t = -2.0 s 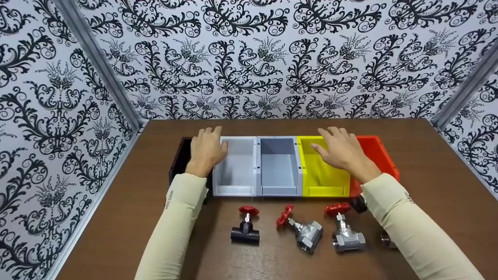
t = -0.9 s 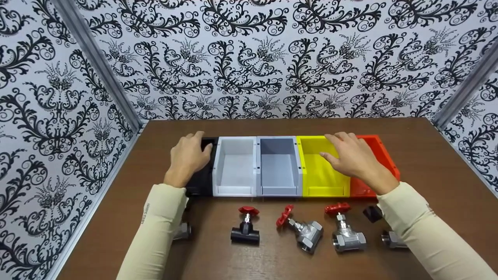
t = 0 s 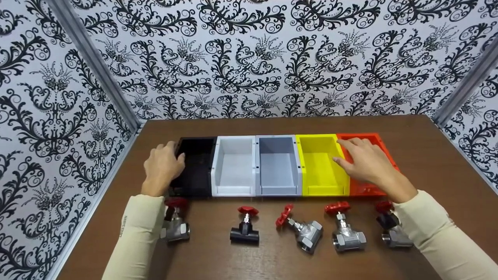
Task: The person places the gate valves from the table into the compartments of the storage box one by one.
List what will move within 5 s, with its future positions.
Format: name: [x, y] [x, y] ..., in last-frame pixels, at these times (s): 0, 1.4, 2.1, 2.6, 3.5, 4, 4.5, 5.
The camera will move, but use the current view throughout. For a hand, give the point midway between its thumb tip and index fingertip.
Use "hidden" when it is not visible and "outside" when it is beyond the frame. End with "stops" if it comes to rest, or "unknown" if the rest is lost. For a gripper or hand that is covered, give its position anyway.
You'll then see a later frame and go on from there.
left hand: [179, 151] [173, 164] stops
right hand: [338, 152] [349, 159] [367, 163] [384, 171] [402, 186] [403, 200] [402, 206] [404, 208]

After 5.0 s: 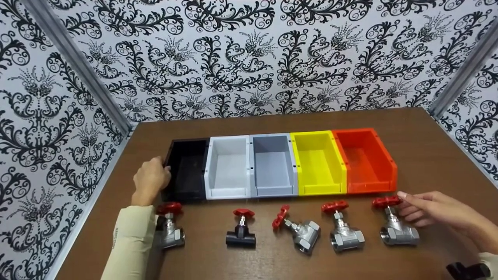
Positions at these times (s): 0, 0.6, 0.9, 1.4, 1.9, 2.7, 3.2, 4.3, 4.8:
right hand: [402, 204] [403, 206] [399, 210] [395, 215] [389, 216] [389, 216] [387, 215] [392, 214] [390, 211]

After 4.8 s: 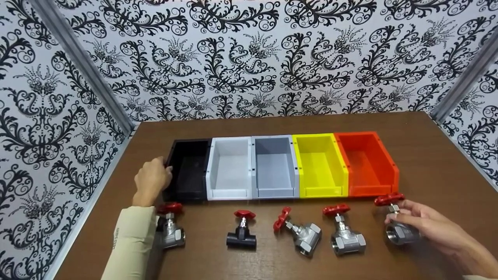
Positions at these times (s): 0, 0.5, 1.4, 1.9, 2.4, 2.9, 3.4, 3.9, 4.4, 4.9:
silver gate valve with red handwheel: [398, 222] [396, 220] [393, 211] [388, 201] [387, 195] [385, 188] [381, 181] [377, 175] [373, 170] [371, 167]
right hand: [392, 215] [391, 212] [388, 202] [384, 192] [381, 188] [380, 181] [375, 175] [371, 168] [367, 166] [366, 163]

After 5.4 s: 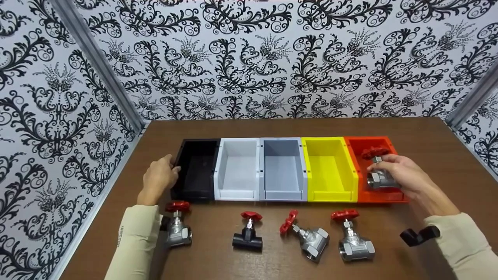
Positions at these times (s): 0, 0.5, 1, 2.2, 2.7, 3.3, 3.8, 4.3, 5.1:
silver gate valve with red handwheel: [380, 170] [376, 169] [374, 169] [371, 171] stops
right hand: [373, 164] [368, 164] stops

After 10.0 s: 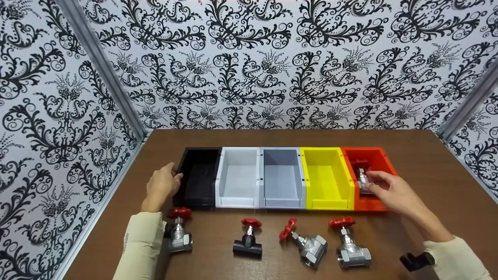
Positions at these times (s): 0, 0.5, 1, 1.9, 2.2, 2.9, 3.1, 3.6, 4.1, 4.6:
right hand: [367, 180] [366, 190] [362, 205] [366, 217] [365, 221] [361, 224] [360, 225] [358, 228] [357, 231] [355, 233]

